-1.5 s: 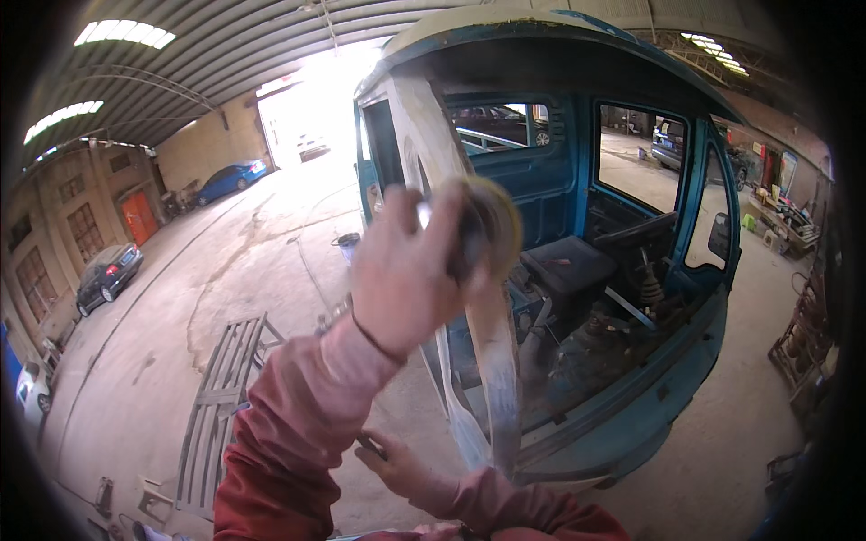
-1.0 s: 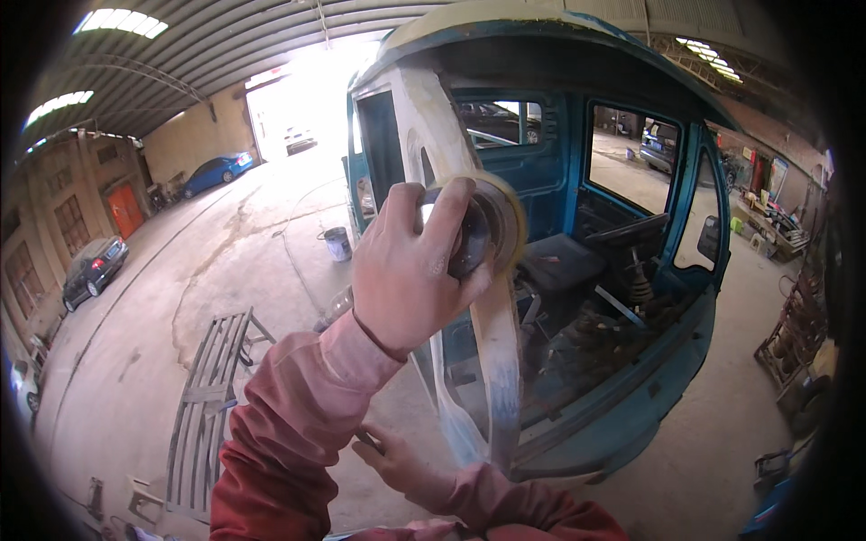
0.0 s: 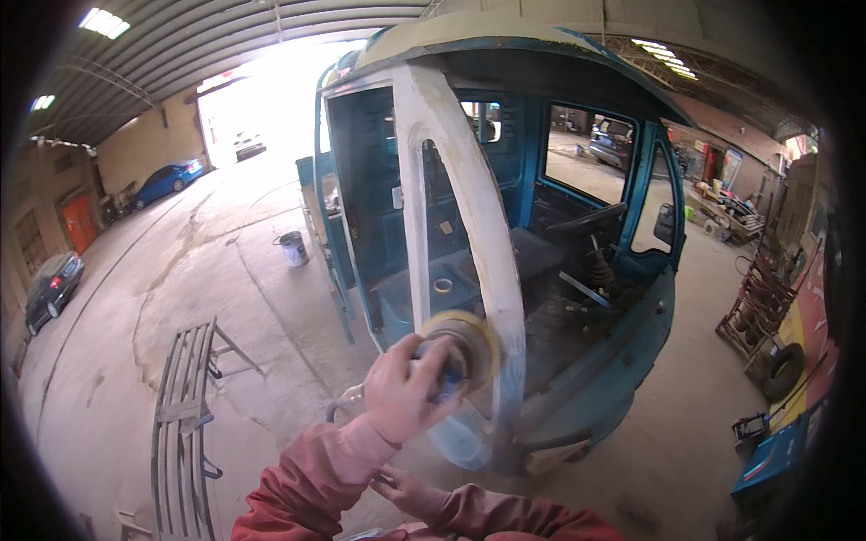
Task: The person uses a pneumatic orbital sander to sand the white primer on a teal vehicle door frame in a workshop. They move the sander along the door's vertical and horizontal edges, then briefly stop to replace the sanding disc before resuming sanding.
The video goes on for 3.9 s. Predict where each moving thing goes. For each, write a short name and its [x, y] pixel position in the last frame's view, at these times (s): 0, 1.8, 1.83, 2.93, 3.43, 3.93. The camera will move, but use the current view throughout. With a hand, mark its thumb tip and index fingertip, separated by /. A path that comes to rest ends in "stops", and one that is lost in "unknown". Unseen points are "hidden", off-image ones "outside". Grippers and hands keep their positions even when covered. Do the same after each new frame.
blue pneumatic orbital sander with yellow pad: [453, 358] [344, 442] [344, 438] [566, 415] [653, 377] [693, 425]
dark blue air hose: [383, 480] [402, 514] [400, 512] [481, 495] [483, 507] [534, 509]
left hand: [458, 385]/[449, 342] [371, 474]/[384, 480] [372, 472]/[381, 475] [501, 495]/[492, 485] [485, 485]/[486, 454] [534, 301]/[509, 226]
right hand: [370, 485]/[365, 475] [387, 496]/[394, 472] [382, 487]/[392, 461] [539, 441]/[617, 414] [644, 390]/[695, 372] [687, 435]/[732, 419]

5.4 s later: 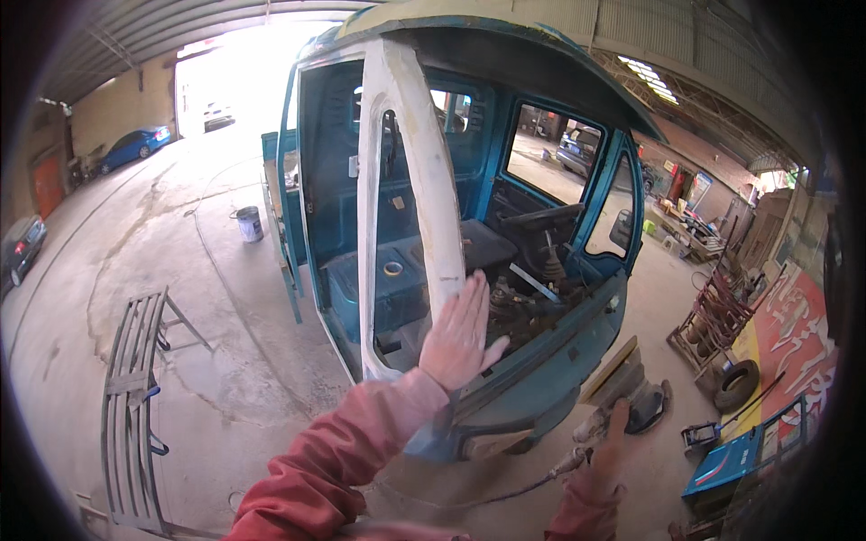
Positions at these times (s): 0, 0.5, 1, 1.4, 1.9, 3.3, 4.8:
blue pneumatic orbital sander with yellow pad: [629, 391] [546, 345] [519, 291] [466, 200] [440, 139] [439, 145] [402, 77]
dark blue air hose: [494, 498] [473, 487] [486, 486] [516, 460] [548, 449] [467, 369] [473, 285]
left hand: [502, 343]/[482, 287] [480, 505]/[490, 484] [336, 477]/[337, 478] [339, 466]/[340, 464] [357, 456]/[361, 452] [483, 315]/[498, 352] [472, 244]/[488, 275]
right hand: [619, 406]/[663, 383] [530, 354]/[596, 335] [506, 307]/[568, 266] [459, 216]/[509, 165] [440, 138]/[489, 85] [439, 149]/[491, 96] [422, 92]/[418, 20]

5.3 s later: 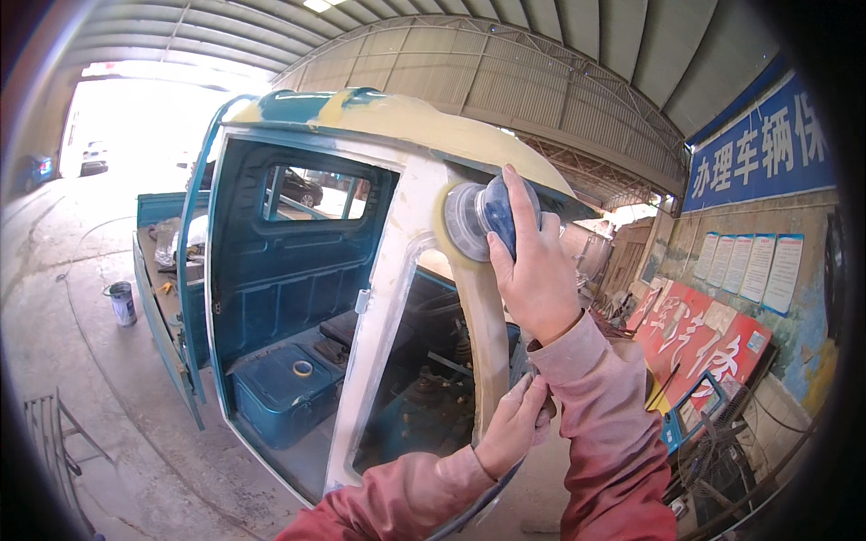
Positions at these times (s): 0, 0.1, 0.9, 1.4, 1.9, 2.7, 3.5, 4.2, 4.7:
blue pneumatic orbital sander with yellow pad: [480, 219] [485, 223] [494, 237] [495, 232] [495, 239] [499, 232] [495, 242] [495, 268] [498, 271]
dark blue air hose: [541, 398] [542, 401] [547, 391] [552, 403] [543, 432] [531, 453] [535, 459] [543, 477] [543, 481]
left hand: [541, 377]/[548, 393] [542, 383]/[549, 399] [554, 396]/[561, 410] [557, 422]/[561, 434] [533, 477]/[533, 487] [485, 510]/[477, 526] [488, 518]/[482, 533] [497, 521]/[491, 535] [495, 524]/[489, 537]
right hand: [495, 243]/[518, 172] [501, 248]/[523, 180] [518, 267]/[533, 202] [519, 266]/[531, 201] [518, 269]/[530, 204] [521, 264]/[532, 201] [518, 277]/[528, 210] [519, 297]/[520, 228] [520, 300]/[524, 231]

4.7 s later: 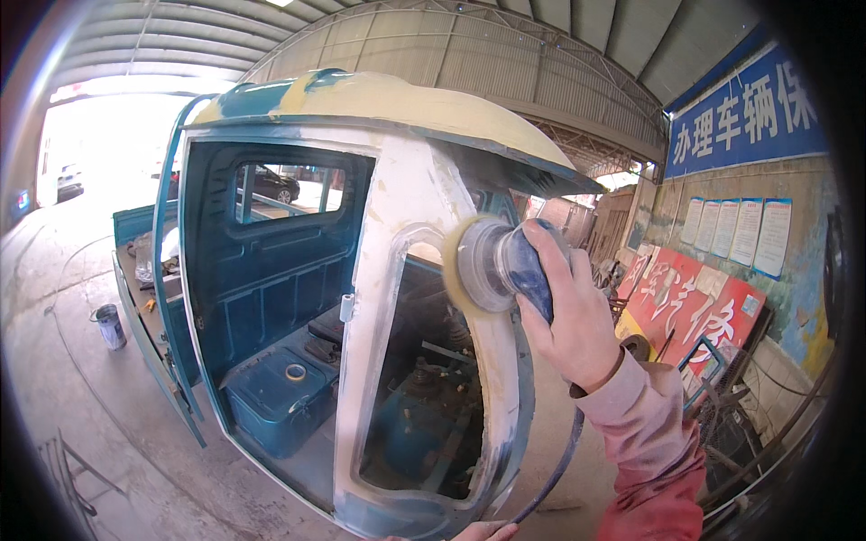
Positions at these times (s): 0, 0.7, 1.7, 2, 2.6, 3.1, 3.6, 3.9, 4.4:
blue pneumatic orbital sander with yellow pad: [499, 264] [499, 224] [511, 227] [507, 246] [502, 220] [496, 221] [478, 214] [506, 299] [500, 293]
dark blue air hose: [558, 472] [555, 450] [554, 438] [551, 440] [551, 427] [556, 430] [560, 436] [578, 469] [582, 471]
left hand: [514, 522]/[508, 534] [518, 513]/[511, 525] [520, 502]/[520, 513] [529, 501]/[522, 514] [532, 490]/[527, 503] [538, 492]/[533, 501] [540, 493]/[533, 506] [550, 510]/[541, 521] [552, 515]/[543, 525]
right hand: [526, 294]/[528, 216] [525, 269]/[533, 193] [531, 266]/[546, 199] [532, 281]/[536, 214] [527, 257]/[532, 193] [520, 259]/[521, 196] [512, 263]/[488, 200] [534, 330]/[508, 282] [528, 329]/[496, 282]

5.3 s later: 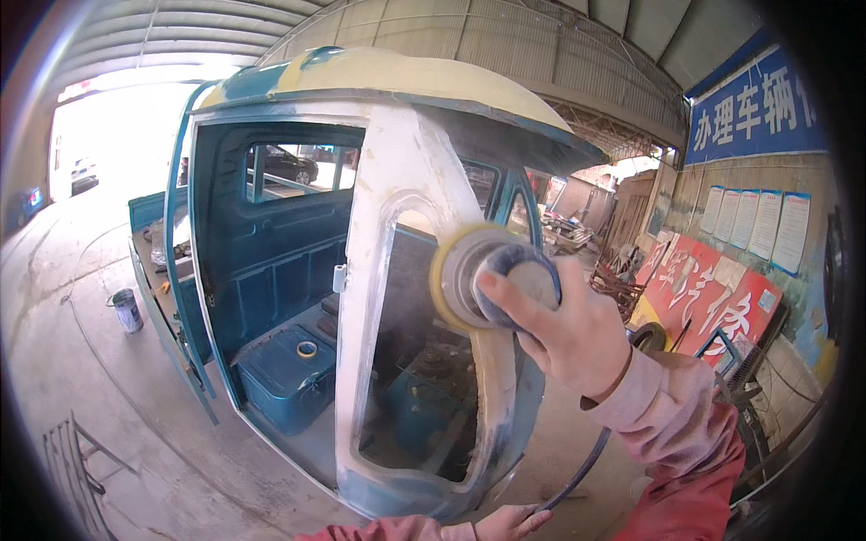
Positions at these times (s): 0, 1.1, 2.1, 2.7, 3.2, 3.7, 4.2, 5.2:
blue pneumatic orbital sander with yellow pad: [490, 279] [489, 278] [491, 272] [486, 212] [502, 231] [498, 254] [502, 312] [510, 320]
dark blue air hose: [582, 472] [575, 471] [578, 471] [565, 441] [564, 446] [560, 447] [550, 466] [554, 466]
right hand: [521, 314]/[476, 262] [523, 323]/[488, 280] [520, 307]/[483, 277] [521, 269]/[509, 209] [522, 282]/[522, 222] [521, 301]/[522, 249] [523, 350]/[517, 328] [529, 345]/[529, 301]

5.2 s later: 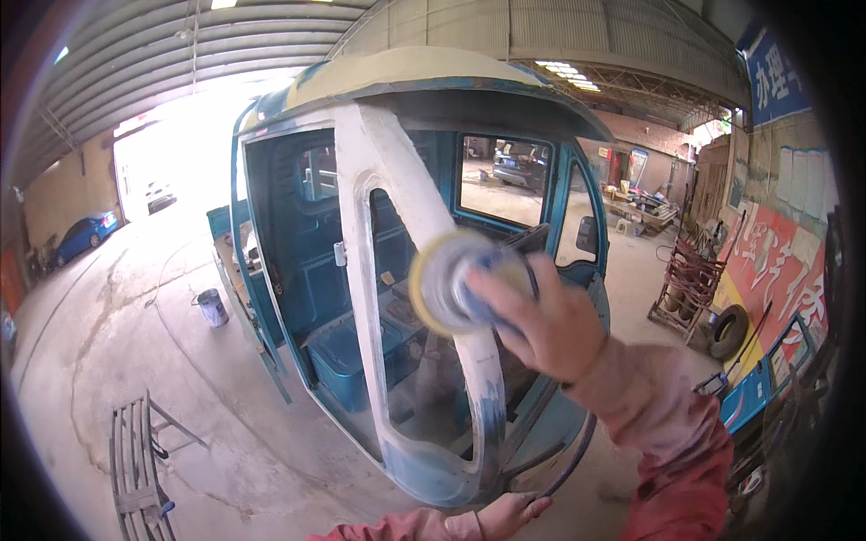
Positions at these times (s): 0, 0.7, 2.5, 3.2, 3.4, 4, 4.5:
blue pneumatic orbital sander with yellow pad: [465, 281] [422, 162] [448, 189] [486, 274] [453, 202] [448, 225] [467, 277]
dark blue air hose: [575, 460] [566, 407] [573, 424] [575, 466] [567, 438] [563, 457] [566, 475]
left hand: [545, 511]/[542, 502] [531, 475]/[528, 486] [525, 501]/[528, 496] [540, 515]/[539, 513] [541, 496]/[538, 498] [546, 502]/[541, 504] [546, 511]/[534, 518]
right hand: [504, 312]/[471, 259] [456, 184]/[425, 110] [484, 219]/[465, 148] [511, 301]/[497, 231] [485, 237]/[468, 170] [485, 276]/[458, 213] [500, 323]/[473, 277]

